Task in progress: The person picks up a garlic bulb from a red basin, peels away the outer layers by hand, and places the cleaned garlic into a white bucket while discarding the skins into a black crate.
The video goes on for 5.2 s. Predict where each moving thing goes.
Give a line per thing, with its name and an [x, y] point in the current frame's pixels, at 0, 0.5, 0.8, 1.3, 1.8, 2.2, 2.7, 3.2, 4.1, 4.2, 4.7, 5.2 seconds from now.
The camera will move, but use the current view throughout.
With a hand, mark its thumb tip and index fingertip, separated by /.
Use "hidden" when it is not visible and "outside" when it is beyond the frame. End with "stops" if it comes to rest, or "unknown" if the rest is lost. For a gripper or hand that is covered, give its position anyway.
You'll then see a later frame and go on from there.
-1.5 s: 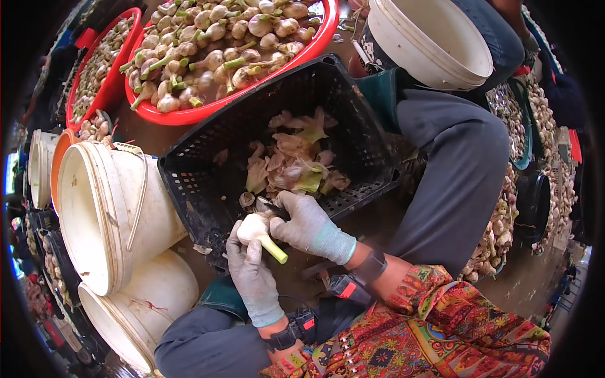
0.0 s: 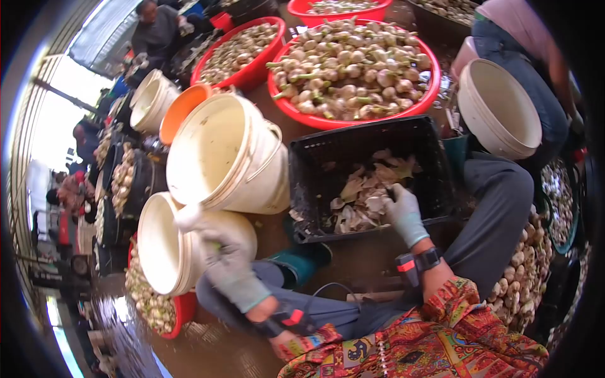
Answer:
garlic bulb with green stem: hidden hidden [351, 93] [363, 202] [345, 213] [345, 214] [351, 221] [337, 207] [351, 214] [353, 210] [343, 211] [350, 206]
small dark-handled knife: [389, 193] [390, 187] [395, 184] [386, 193] [377, 203] [369, 210] [368, 204] stops
left hand: [199, 241]/[194, 219] [373, 112]/[369, 102] [355, 95]/[357, 95] [353, 192]/[354, 185] [330, 207]/[345, 205] [329, 208]/[346, 207] [341, 214]/[348, 213] [337, 212]/[325, 199] [348, 215]/[345, 203] [350, 211]/[346, 200] [327, 212]/[336, 196] [348, 215]/[343, 197]
right hand: [384, 197]/[388, 193] [388, 185]/[390, 191] [388, 180]/[387, 181] [377, 201]/[364, 193] [364, 217]/[357, 209] [362, 219]/[365, 210] [362, 208]/[367, 209] [357, 218]/[357, 196] [364, 208]/[361, 207] [364, 204]/[361, 204] [376, 200]/[382, 198] [363, 214]/[365, 208]

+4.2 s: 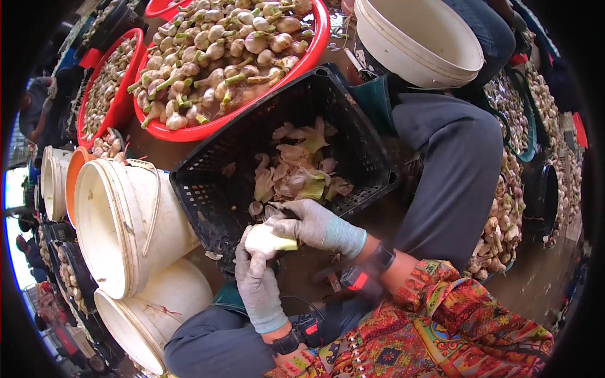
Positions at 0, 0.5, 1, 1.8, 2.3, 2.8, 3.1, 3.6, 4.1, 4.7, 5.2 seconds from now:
garlic bulb with green stem: [262, 241] [246, 258] [252, 248] [262, 240] [265, 240] [261, 227] [263, 225] [266, 219] [246, 226] hidden hidden
small dark-handled knife: [283, 212] [279, 218] [275, 225] [270, 229] [277, 224] [283, 219] [293, 194] [295, 192] [302, 184] [296, 192] [313, 170]
left hand: [254, 253]/[249, 230] [226, 274]/[230, 240] [252, 265]/[238, 239] [273, 244]/[266, 237] [268, 254]/[260, 238] [258, 241]/[253, 233] [260, 242]/[258, 231] [263, 235]/[262, 226] [241, 249]/[256, 236] [86, 326]/[73, 299] [234, 95]/[222, 82]
right hand: [271, 228]/[270, 221] [288, 204]/[295, 197] [271, 250]/[274, 232] [276, 242]/[281, 230] [281, 211]/[282, 211] [278, 229]/[285, 218] [285, 206]/[285, 202] [286, 201]/[285, 195] [294, 189]/[295, 186] [283, 198]/[285, 204] [303, 165]/[298, 174]

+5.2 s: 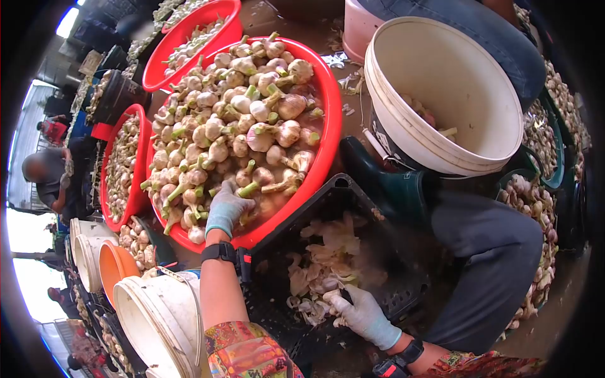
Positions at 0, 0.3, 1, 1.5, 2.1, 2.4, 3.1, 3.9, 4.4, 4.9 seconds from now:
garlic bulb with green stem: [228, 192] [214, 214] [289, 377] [295, 370] [297, 365] [299, 372] [297, 367] [301, 350] [321, 345] [302, 352]
small dark-handled knife: [343, 294] [340, 306] hidden hidden hidden [335, 311] [312, 349] [312, 348] [347, 298] [342, 301]
left hand: [250, 203]/[234, 186] [215, 214]/[206, 200] outside/[277, 372] [293, 374]/[285, 363] [302, 367]/[294, 355] outside/[291, 359] [297, 376]/[290, 359] [303, 364]/[291, 348] [314, 362]/[309, 344] [295, 369]/[298, 354]
right hand: [332, 295]/[329, 296] [330, 313]/[324, 304] [309, 375]/[296, 362] [313, 371]/[312, 361] [304, 371]/[304, 356] [319, 327]/[314, 320] [314, 360]/[318, 349] [313, 355]/[316, 346] [337, 308]/[341, 306] [328, 315]/[328, 302]

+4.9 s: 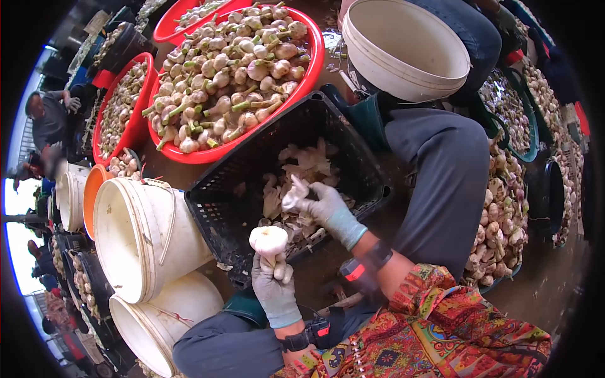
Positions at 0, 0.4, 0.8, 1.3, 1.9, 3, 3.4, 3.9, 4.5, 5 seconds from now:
garlic bulb with green stem: [268, 240] [172, 292] hidden hidden hidden hidden hidden hidden hidden hidden
garlic bulb with green stem: hidden hidden hidden [236, 112] [247, 268] [270, 254] [251, 263] [259, 255] [267, 245] [261, 242]
small dark-handled knife: [310, 193] [304, 205] [303, 200] [303, 191] hidden hidden hidden [283, 240] [316, 178] [281, 234]
left hand: [260, 259]/[264, 245] [177, 315]/[171, 299] [197, 126]/[199, 123] [238, 104]/[237, 113] [224, 273]/[245, 258] [270, 260]/[267, 248] [232, 276]/[243, 249] [251, 268]/[256, 245] [261, 262]/[269, 249] [266, 258]/[259, 248]
right hand: [296, 203]/[297, 196] [289, 218]/[289, 211] [296, 204]/[295, 199] [295, 192]/[292, 188] [273, 274]/[259, 250] [282, 242]/[273, 243] [298, 219]/[301, 203] [277, 253]/[283, 242] [305, 190]/[298, 189] [279, 242]/[288, 234]

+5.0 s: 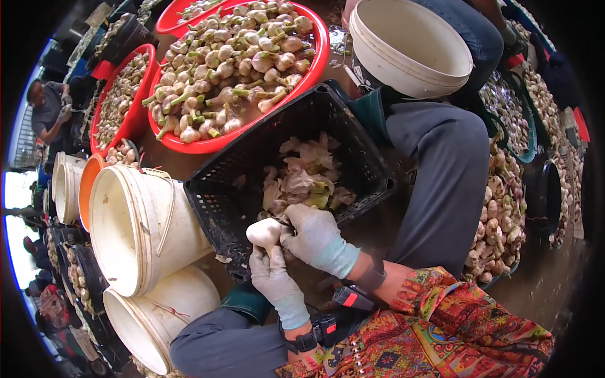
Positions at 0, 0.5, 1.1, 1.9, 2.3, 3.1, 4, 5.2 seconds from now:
purple-streaked garlic bulb: hidden hidden hidden hidden hidden [255, 249] [267, 253] [267, 247]
small dark-handled knife: [285, 224] [290, 216] [293, 207] [299, 194] [308, 182] hidden [290, 250] [309, 196]
left hand: [269, 248]/[261, 239] [274, 240]/[268, 231] [263, 255]/[278, 251] [85, 260]/[89, 226] [245, 125]/[241, 116] [231, 249]/[250, 239] [249, 248]/[263, 238] [247, 256]/[252, 229]
right hand: [283, 232]/[293, 224] [285, 223]/[292, 213] [280, 217]/[284, 206] [289, 195]/[295, 201] [301, 184]/[302, 182] [281, 259]/[269, 237] [286, 257]/[284, 248] [299, 208]/[287, 214]

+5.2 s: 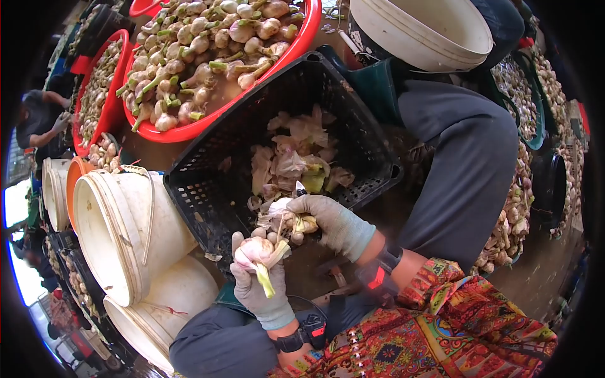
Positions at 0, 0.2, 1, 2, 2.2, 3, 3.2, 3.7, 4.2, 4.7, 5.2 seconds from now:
purple-streaked garlic bulb: [255, 254] [258, 249] [254, 259] [268, 254] [258, 258] [272, 250] [271, 251] [268, 257] [261, 265] [279, 169] [445, 15]
small dark-handled knife: [301, 191] [285, 219] [279, 235] [294, 202] [296, 197] [286, 207] [283, 222] [299, 208] [304, 197] [310, 192] [316, 186]
left hand: [233, 268]/[237, 233] [236, 263]/[237, 232] [219, 272]/[235, 244] [236, 254]/[259, 239] [220, 269]/[252, 249] [244, 246]/[270, 233] [238, 250]/[265, 234] [239, 248]/[272, 237] [227, 260]/[258, 243] [234, 168]/[271, 147] [264, 49]/[260, 50]
right hand: [289, 207]/[276, 213] [268, 237]/[269, 231] [269, 257]/[263, 252] [303, 153]/[292, 165] [290, 205]/[294, 185] [275, 222]/[279, 212] [270, 243]/[265, 230] [284, 225]/[285, 209] [291, 211]/[291, 199] [318, 177]/[312, 180] [311, 196]/[308, 180]

